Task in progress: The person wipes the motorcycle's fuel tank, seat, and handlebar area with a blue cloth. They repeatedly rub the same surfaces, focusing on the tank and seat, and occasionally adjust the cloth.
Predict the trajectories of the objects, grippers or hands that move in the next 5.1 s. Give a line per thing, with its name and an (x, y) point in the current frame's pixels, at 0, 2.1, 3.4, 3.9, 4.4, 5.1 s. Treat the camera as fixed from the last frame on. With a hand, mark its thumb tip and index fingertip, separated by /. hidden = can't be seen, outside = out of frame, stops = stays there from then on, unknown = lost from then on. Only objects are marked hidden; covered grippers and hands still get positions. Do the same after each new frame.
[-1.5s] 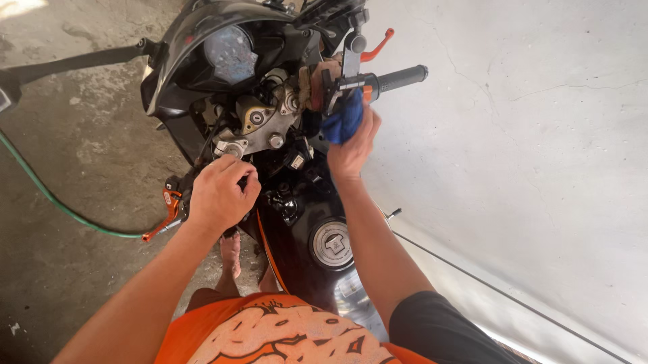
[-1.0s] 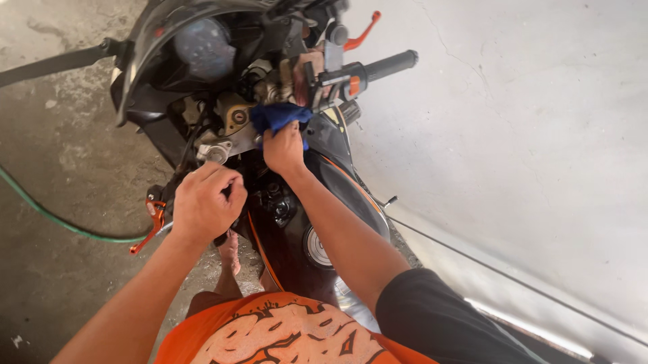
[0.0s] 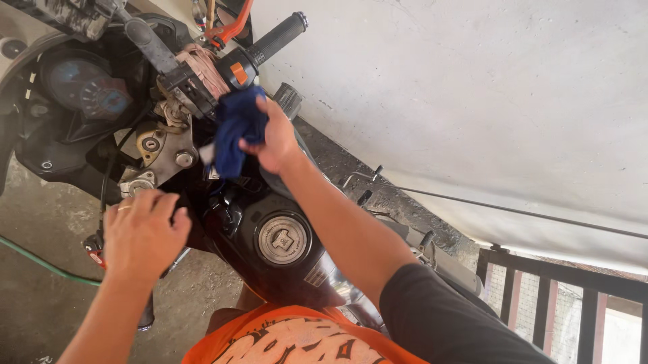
blue cloth: (238, 126) hidden hidden (310, 151) (281, 185) (323, 214)
left hand: (179, 213)/(172, 199) (286, 192)/(281, 179) (283, 196)/(278, 185) (276, 200)/(269, 187) (260, 202)/(242, 184) (268, 191)/(254, 178)

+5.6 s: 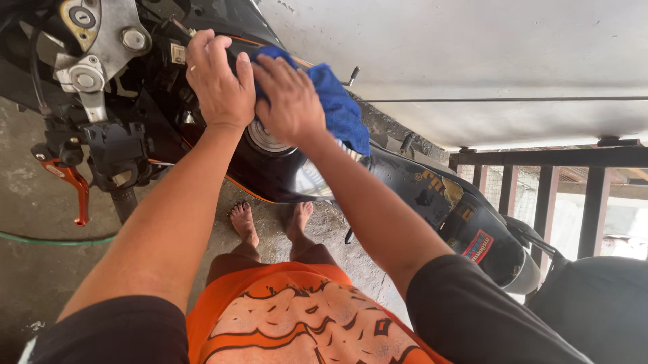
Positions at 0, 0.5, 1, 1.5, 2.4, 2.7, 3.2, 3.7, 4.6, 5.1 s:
blue cloth: (326, 103) (311, 83) (352, 176) (330, 179) (332, 157) (321, 155) (316, 128) (308, 119) (202, 60) (227, 76)
left hand: (244, 57)/(227, 42) (258, 67)/(235, 52) (279, 136)/(279, 122) (269, 138)/(275, 122) (269, 138)/(272, 123) (269, 139)/(273, 121) (270, 138)/(273, 121) (268, 139)/(264, 118) (261, 139)/(240, 118) (255, 145)/(233, 126)
right hand: (264, 102)/(256, 63) (308, 88)/(313, 68) (342, 187)/(347, 160) (320, 212)/(309, 189) (326, 132)/(330, 100) (302, 185)/(302, 149) (291, 93)/(298, 66) (274, 91)/(286, 66) (207, 73)/(226, 46) (222, 96)/(224, 74)

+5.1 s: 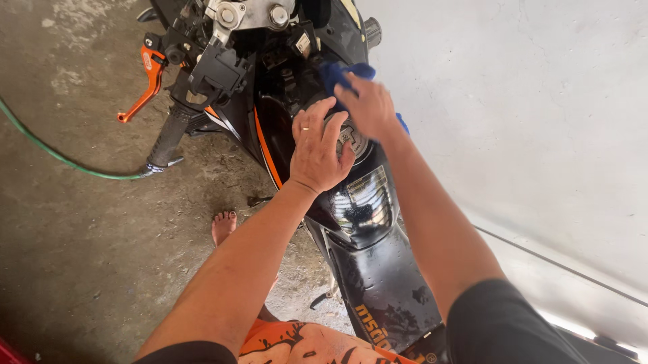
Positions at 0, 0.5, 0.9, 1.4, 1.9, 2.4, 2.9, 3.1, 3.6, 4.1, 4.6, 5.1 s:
blue cloth: (349, 81) (355, 116) (360, 160) (343, 171) (403, 200) (398, 129) (399, 228) (389, 196) (382, 244) (482, 319) outside outside
left hand: (345, 145)/(343, 115) (314, 150)/(302, 121) (347, 244)/(354, 220) (350, 192)/(341, 160) (395, 248)/(420, 217) (410, 123)/(397, 104) (400, 251)/(413, 214) (403, 195)/(392, 164) (397, 247)/(410, 251) (499, 354)/(500, 347) outside outside
right hand: (336, 93)/(346, 79) (298, 133)/(292, 101) (312, 245)/(302, 225) (386, 274)/(383, 271) (409, 268)/(422, 250) (411, 271)/(424, 253) (410, 271)/(423, 251) (411, 276)/(423, 256) (421, 289)/(434, 272) outside outside outside

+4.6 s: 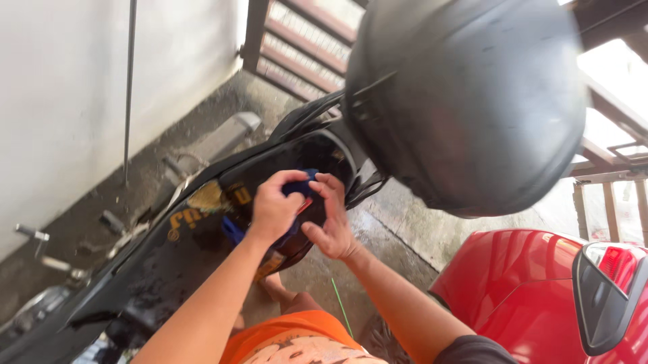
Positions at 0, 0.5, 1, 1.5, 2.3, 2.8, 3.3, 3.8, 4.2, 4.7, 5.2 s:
blue cloth: (296, 189) (259, 277) outside outside outside outside outside outside outside outside outside
left hand: (299, 194)/(305, 179) (258, 311)/(245, 270) outside outside outside outside outside outside outside outside outside
right hand: (303, 225)/(313, 183) (279, 273)/(263, 265) outside outside outside outside outside outside outside outside outside

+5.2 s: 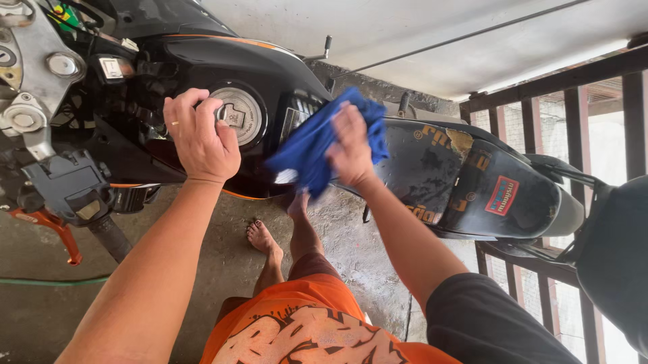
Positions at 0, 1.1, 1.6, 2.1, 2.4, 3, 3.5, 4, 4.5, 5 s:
blue cloth: (326, 142) (307, 132) (242, 76) (322, 113) (308, 159) (295, 94) (379, 185) (398, 237) (346, 298) (335, 356)
left hand: (222, 122)/(219, 101) (218, 124)/(218, 101) (220, 125)/(217, 102) (193, 130)/(187, 105) (184, 181)/(158, 178) (266, 245)/(248, 238) (395, 233)/(360, 189) (384, 266)/(388, 249) (348, 306)/(342, 279) (339, 341)/(335, 326)
right hand: (328, 145)/(333, 113) (313, 187)/(306, 150) (233, 80)/(233, 65) (329, 125)/(320, 105) (304, 208)/(292, 178) (304, 83)/(299, 84) (382, 180)/(384, 173) (413, 210)/(407, 194) (342, 325)/(332, 267) (380, 337)/(306, 325)

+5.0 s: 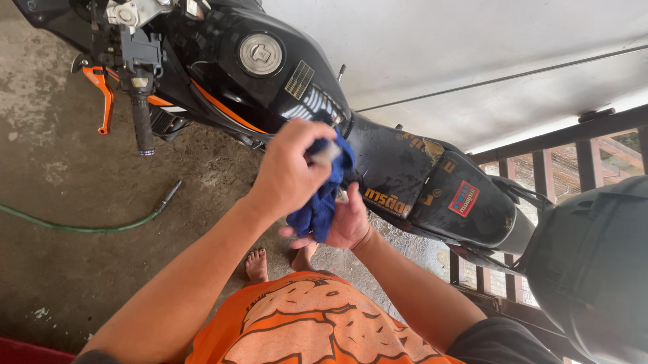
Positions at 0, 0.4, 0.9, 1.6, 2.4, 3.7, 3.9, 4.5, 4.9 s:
blue cloth: (322, 192) (300, 195) (280, 182) (254, 165) hidden (283, 172) (296, 159) (334, 110) (373, 83)
left hand: (330, 154)/(330, 135) (269, 221)/(300, 202) (260, 225)/(254, 226) (253, 193)/(247, 160) (248, 199)/(247, 196) (268, 167)/(268, 161) (278, 147)/(280, 143) (312, 94)/(307, 98) (335, 110)/(324, 107)
right hand: (360, 188)/(300, 188) (303, 231)/(292, 224) (268, 209)/(268, 197) (266, 183)/(260, 173) (255, 217)/(262, 199) (302, 172)/(297, 172) (331, 135)/(315, 141) (345, 118)/(350, 102) (416, 66)/(417, 45)

